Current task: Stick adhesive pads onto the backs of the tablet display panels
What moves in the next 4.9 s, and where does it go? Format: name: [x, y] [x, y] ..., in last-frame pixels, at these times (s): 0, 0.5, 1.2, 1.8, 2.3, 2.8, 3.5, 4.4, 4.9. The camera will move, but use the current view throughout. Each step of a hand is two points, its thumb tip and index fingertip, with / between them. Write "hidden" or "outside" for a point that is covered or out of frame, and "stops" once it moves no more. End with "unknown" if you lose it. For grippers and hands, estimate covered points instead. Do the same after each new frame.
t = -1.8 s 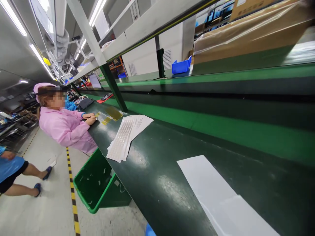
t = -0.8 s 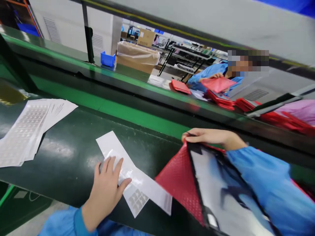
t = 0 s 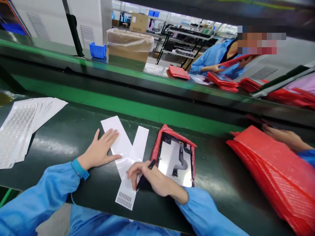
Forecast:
tablet display panel on red bubble sleeve: [176, 161] [176, 161] [176, 161] [176, 161] [176, 161] [176, 161] [183, 175] [178, 170] [178, 170]
black tweezers: [147, 170] [152, 153] [148, 153] [145, 153] [144, 153] [166, 142] [190, 146] [176, 151] [176, 151]
wide white adhesive pad sheet: [120, 147] [116, 143] [116, 142] [117, 142] [116, 141] [112, 141] [112, 138] stops
left hand: [121, 158]/[120, 134] [124, 153]/[126, 145] [133, 161]/[133, 152] [133, 159]/[133, 156] [133, 161]/[132, 153] [135, 164]/[134, 149] [161, 178]/[164, 176] [159, 173]/[162, 167] [160, 173]/[161, 167]
right hand: [144, 162]/[130, 176] [152, 142]/[146, 155] [142, 154]/[142, 152] [140, 155]/[141, 153] [138, 154]/[139, 153] [166, 139]/[163, 141] [185, 143]/[187, 141] [171, 149]/[181, 148] [172, 149]/[181, 149]

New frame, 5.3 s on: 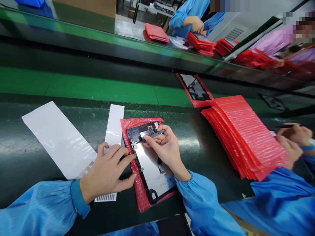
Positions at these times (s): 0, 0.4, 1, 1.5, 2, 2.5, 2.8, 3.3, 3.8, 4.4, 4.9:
black tweezers: [151, 136] [151, 136] [151, 137] [151, 136] [151, 137] [151, 137] [151, 137] [151, 137] [150, 136] [156, 132] [135, 181]
left hand: [135, 171]/[134, 156] [137, 173]/[136, 152] [137, 173]/[135, 152] [136, 171]/[132, 161] [136, 170]/[132, 163] [136, 169]/[135, 152] [137, 169]/[134, 151] [138, 173]/[138, 149] [141, 176]/[137, 146] [124, 187]/[129, 157] [116, 193]/[117, 183]
right hand: [146, 137]/[157, 131] [145, 136]/[157, 131] [147, 135]/[158, 131] [146, 136]/[158, 132] [146, 136]/[158, 132] [146, 136]/[158, 132] [146, 136]/[158, 132] [146, 136]/[158, 132] [145, 136]/[156, 131] [154, 136]/[155, 129] [127, 186]/[131, 180]

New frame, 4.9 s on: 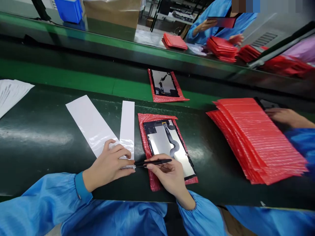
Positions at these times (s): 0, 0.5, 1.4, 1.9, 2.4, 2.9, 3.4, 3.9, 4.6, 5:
tablet display panel on red bubble sleeve: [167, 150] [167, 150] [167, 150] [167, 150] [167, 150] [167, 150] [167, 150] [167, 150] [173, 126] [172, 84]
black tweezers: [153, 162] [151, 162] [164, 128] [164, 129] [164, 129] [163, 129] [178, 123] [183, 118] [190, 111] hidden
left hand: [135, 170]/[135, 164] [136, 171]/[135, 165] [154, 153]/[154, 147] [154, 154]/[153, 149] [154, 152]/[154, 142] [154, 152]/[153, 141] [155, 152]/[153, 140] [156, 153]/[153, 141] [148, 140]/[148, 132] [139, 130]/[140, 125]
right hand: [146, 165]/[149, 161] [146, 164]/[149, 161] [160, 130]/[164, 121] [160, 132]/[163, 123] [160, 131]/[163, 122] [159, 132]/[162, 122] [177, 119]/[174, 113] unknown

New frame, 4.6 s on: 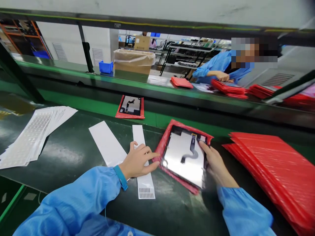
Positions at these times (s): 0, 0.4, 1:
tablet display panel on red bubble sleeve: [184, 155] [179, 117] [177, 115]
left hand: [159, 163]/[160, 156] [151, 153]/[152, 149] [152, 157]/[150, 145]
right hand: [197, 142]/[199, 146] [189, 122]/[188, 125] [191, 123]/[185, 125]

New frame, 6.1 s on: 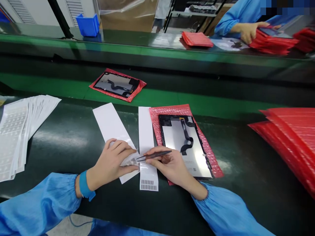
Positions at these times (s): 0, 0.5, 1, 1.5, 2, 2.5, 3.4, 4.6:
black tweezers: [154, 155] [153, 155] [152, 155] [151, 155] [199, 134] [187, 130] [185, 133] [185, 134]
left hand: [138, 167]/[136, 152] [138, 165]/[135, 158] [138, 165]/[136, 157] [138, 165]/[137, 153] [149, 151]/[155, 143] [165, 164]/[168, 159] [165, 157]/[167, 152] [171, 161]/[169, 146]
right hand: [145, 160]/[146, 154] [144, 160]/[145, 155] [143, 159]/[145, 155] [142, 158]/[143, 156] [195, 134]/[197, 131] [185, 129]/[195, 124] [182, 133]/[197, 133] [180, 133]/[195, 133]

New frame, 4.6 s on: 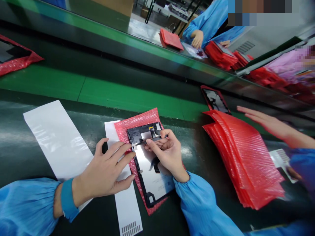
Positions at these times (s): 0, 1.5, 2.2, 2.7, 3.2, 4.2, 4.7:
black tweezers: [152, 140] [162, 141] [148, 199] [147, 195] [156, 150] [150, 140] [149, 140]
narrow white strip of dark adhesive pads: [122, 180] [122, 180] [118, 157] [118, 155] [118, 160] stops
left hand: [134, 173]/[135, 154] [119, 179]/[121, 153] [124, 209]/[127, 186] [128, 204]/[125, 195] [130, 178]/[130, 172] [131, 166]/[135, 160] [132, 167]/[134, 156]
right hand: [147, 140]/[160, 138] [153, 142]/[158, 137] [141, 207]/[142, 197] [138, 200]/[140, 193] [149, 160]/[156, 146] [146, 145]/[151, 138] [145, 144]/[150, 139]

